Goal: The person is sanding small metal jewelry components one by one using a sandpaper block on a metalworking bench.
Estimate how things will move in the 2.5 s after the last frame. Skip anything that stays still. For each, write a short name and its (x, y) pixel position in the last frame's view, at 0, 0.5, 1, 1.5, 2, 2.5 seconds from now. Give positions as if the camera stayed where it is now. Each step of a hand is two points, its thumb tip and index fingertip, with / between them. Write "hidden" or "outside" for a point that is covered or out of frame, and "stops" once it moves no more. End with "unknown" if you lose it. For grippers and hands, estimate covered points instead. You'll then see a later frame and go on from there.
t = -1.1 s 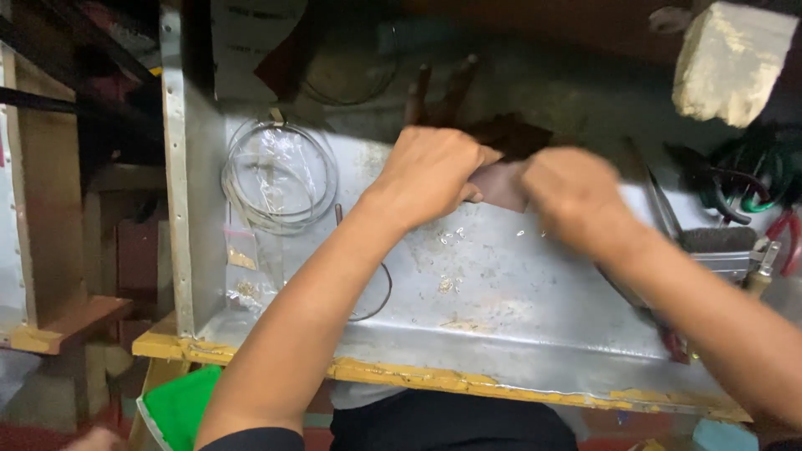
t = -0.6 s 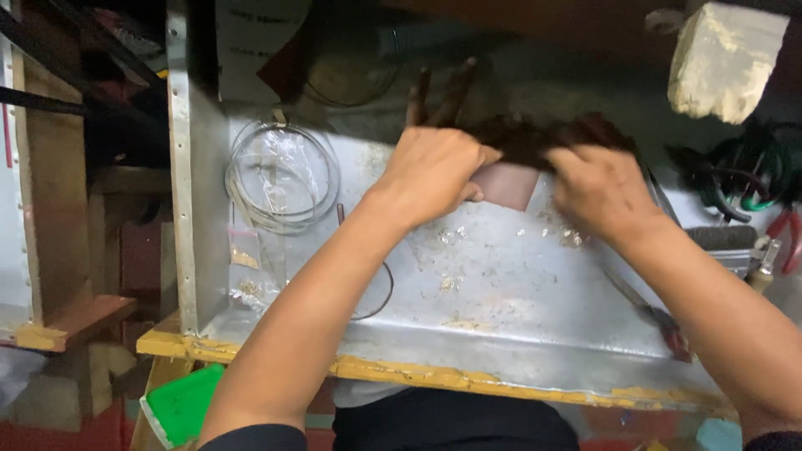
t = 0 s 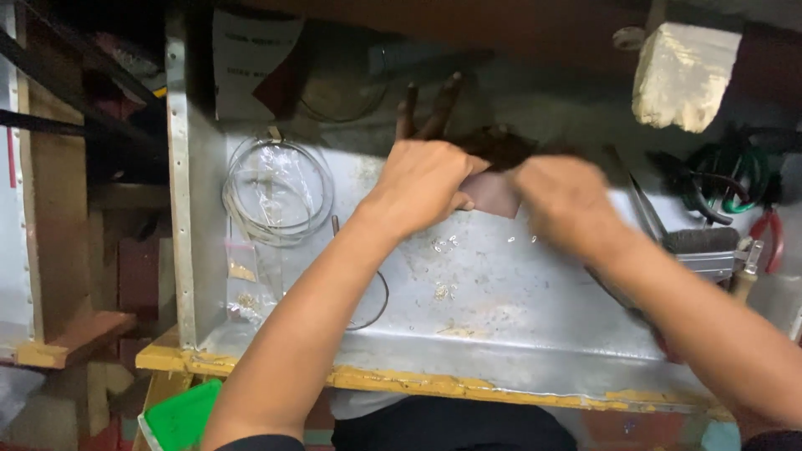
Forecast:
small metal jewelry component: (513, 183) (505, 183) (497, 184) (493, 201) hidden hidden
left hand: (464, 207)/(471, 179) (465, 206)/(473, 173) (465, 208)/(472, 177) (466, 207)/(473, 175) (466, 207)/(472, 177) (465, 204)/(450, 193)
right hand: (521, 190)/(524, 192) (552, 182)/(543, 171) (511, 182)/(505, 182) (502, 210)/(498, 207) (549, 182)/(540, 181) (536, 182)/(537, 195)

